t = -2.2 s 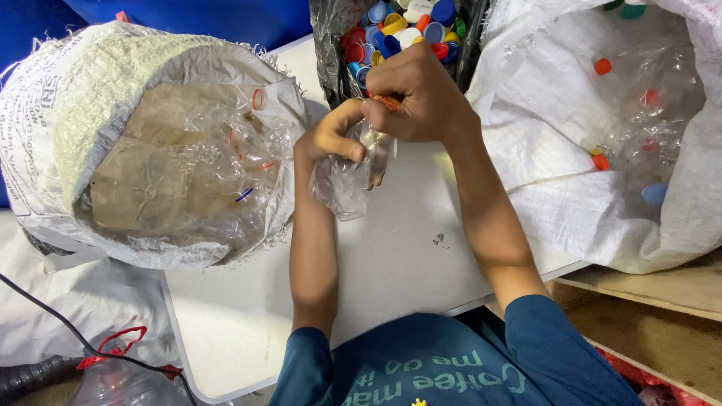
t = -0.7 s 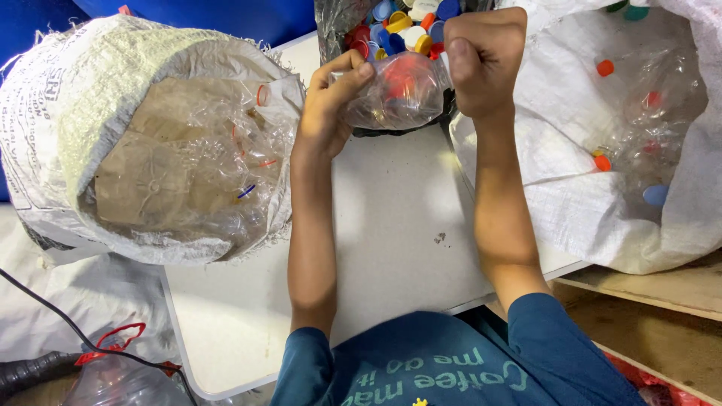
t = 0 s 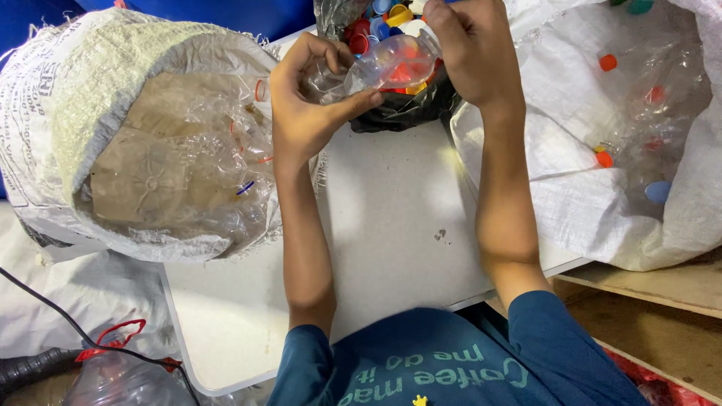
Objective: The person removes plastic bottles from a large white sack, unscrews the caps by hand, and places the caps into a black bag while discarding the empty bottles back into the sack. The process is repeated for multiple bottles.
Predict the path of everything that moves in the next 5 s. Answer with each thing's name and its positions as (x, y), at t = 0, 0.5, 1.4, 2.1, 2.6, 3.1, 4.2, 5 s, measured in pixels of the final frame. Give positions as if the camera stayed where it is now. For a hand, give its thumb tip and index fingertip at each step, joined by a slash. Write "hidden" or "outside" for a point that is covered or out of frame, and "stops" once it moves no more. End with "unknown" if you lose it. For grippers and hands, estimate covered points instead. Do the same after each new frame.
clear plastic bottle with white neck: (378, 68) (385, 66) (349, 50) (366, 132) (396, 180) (393, 177) (400, 187) (263, 109)
yellow-orange bottle cap: hidden hidden (419, 8) (411, 22) (396, 42) (428, 17) hidden hidden
left hand: (380, 94)/(333, 74) (371, 66)/(359, 59) (340, 57)/(318, 71) (371, 147)/(366, 105) (389, 182)/(401, 143) (394, 81)/(385, 50) (399, 183)/(418, 165) (188, 101)/(108, 81)
right hand: (440, 9)/(441, 34) (445, 3)/(449, 36) (418, 33)/outside (409, 36)/(412, 5) (386, 54)/(387, 32) (421, 32)/(431, 7) (433, 31)/(442, 23) (314, 128)/(302, 87)

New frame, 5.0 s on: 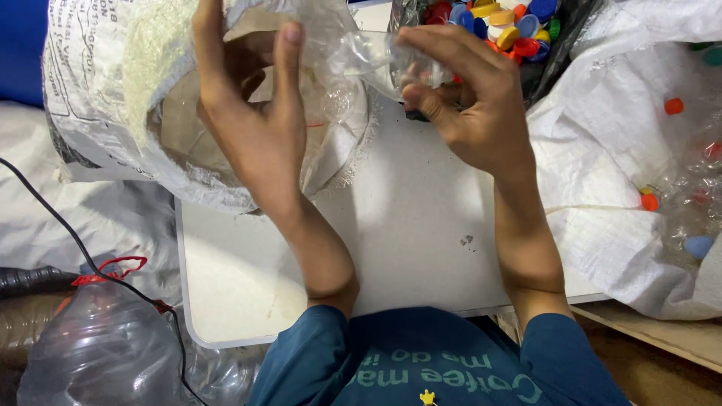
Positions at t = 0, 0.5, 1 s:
left hand: (291, 28)/outside (151, 80)/(115, 32) (191, 68)/(184, 47)
right hand: (401, 89)/(406, 43) (262, 103)/(243, 81) (229, 68)/(235, 61)

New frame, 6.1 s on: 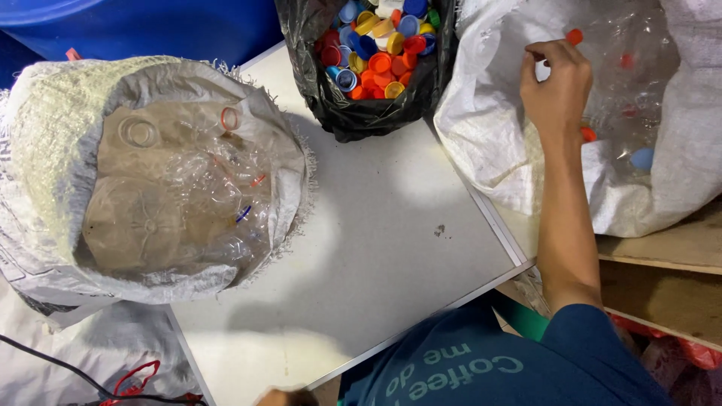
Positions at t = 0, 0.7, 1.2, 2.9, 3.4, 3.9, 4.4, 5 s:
clear plastic bottle with orange neck ring: hidden hidden hidden (499, 98) (507, 95) (530, 93) (515, 83) (463, 127)
green bottle cap: hidden hidden hidden hidden hidden (597, 58) (565, 40) (526, 99)
left hand: (309, 391)/(314, 371) (508, 112)/(518, 75) (516, 83)/(518, 26) (510, 120)/(506, 74) (505, 130)/(505, 86) (512, 128)/(518, 84) (505, 146)/(503, 62) (439, 173)/(443, 103)
right hand: (532, 62)/(530, 56) (561, 73)/(575, 49) (521, 8)/outside unknown

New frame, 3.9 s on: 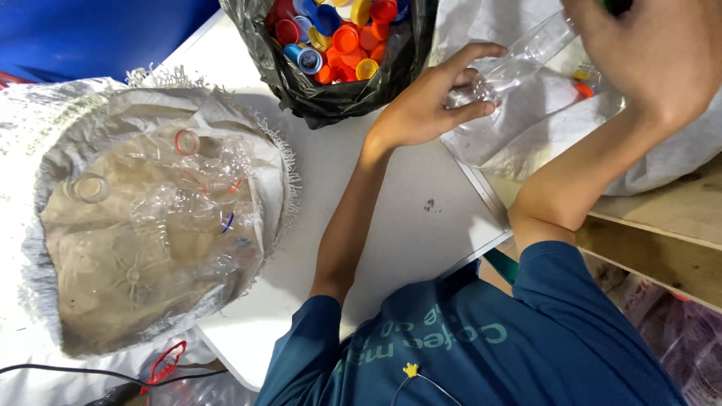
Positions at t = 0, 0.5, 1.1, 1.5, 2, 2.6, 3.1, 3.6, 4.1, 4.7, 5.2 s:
clear plastic bottle with orange neck ring: (521, 61) (501, 54) (432, 130) (421, 160) (411, 139) (382, 187) (384, 197) (377, 212) (384, 227) (380, 206) (363, 175)
green bottle cap: (615, 6) outside (512, 94) (482, 132) (449, 136) (409, 141) hidden hidden hidden (398, 142) (380, 146)
left hand: (498, 112)/(505, 51) (489, 139)/(482, 33) (411, 177)/(404, 102) (382, 208)/(382, 133) (435, 160)/(395, 109) (413, 172)/(397, 155) (414, 173)/(399, 151) (416, 179)/(402, 167) (417, 208)/(416, 190) (419, 187)/(412, 177) (386, 158)/(369, 135)
right hand: (593, 6)/(596, 12) outside (497, 96)/(506, 93) (462, 127)/(478, 126) (439, 104)/(448, 110) (390, 139)/(412, 138) (386, 138)/(413, 139) (382, 159)/(403, 155) (389, 174)/(392, 166) (407, 204)/(404, 183) (358, 170)/(394, 141)

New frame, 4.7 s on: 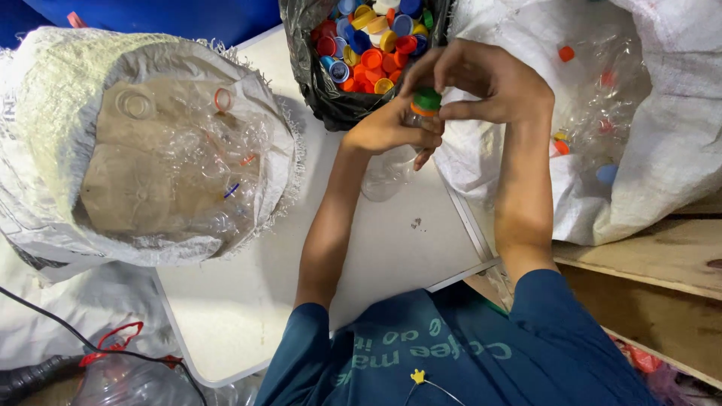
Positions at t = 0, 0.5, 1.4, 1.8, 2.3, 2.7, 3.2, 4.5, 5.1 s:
clear plastic bottle with orange neck ring: (398, 158) (395, 121) (389, 114) (387, 116) (380, 121) (379, 135) (367, 126) (330, 152) (345, 187)
green bottle cap: (426, 99) (410, 91) (406, 95) (408, 93) (404, 103) (413, 112) (405, 99) (379, 42) (407, 12)
left hand: (436, 143)/(431, 135) (413, 115)/(403, 93) (404, 119)/(397, 103) (405, 122)/(393, 107) (402, 124)/(395, 106) (403, 137)/(393, 117) (397, 131)/(390, 106) (365, 147)/(339, 96) (390, 79)/(380, 47)
right hand: (435, 124)/(439, 98) (394, 104)/(426, 93) (403, 112)/(405, 84) (404, 112)/(402, 72) (407, 119)/(389, 88) (399, 134)/(402, 117) (406, 119)/(405, 104) (359, 69)/(355, 43) (443, 39)/(455, 20)

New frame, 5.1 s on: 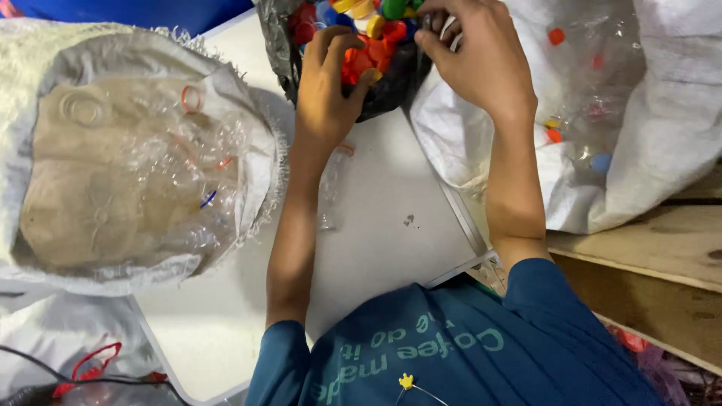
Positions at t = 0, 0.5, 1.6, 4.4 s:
clear plastic bottle with orange neck ring: (332, 189) (334, 185) (250, 140) hidden
left hand: (372, 73)/(359, 40) (373, 151)/(360, 115) (189, 163)/(97, 200) outside
right hand: (425, 28)/(437, 7) (483, 61)/(483, 36) (305, 152)/(270, 113) (69, 122)/(73, 109)

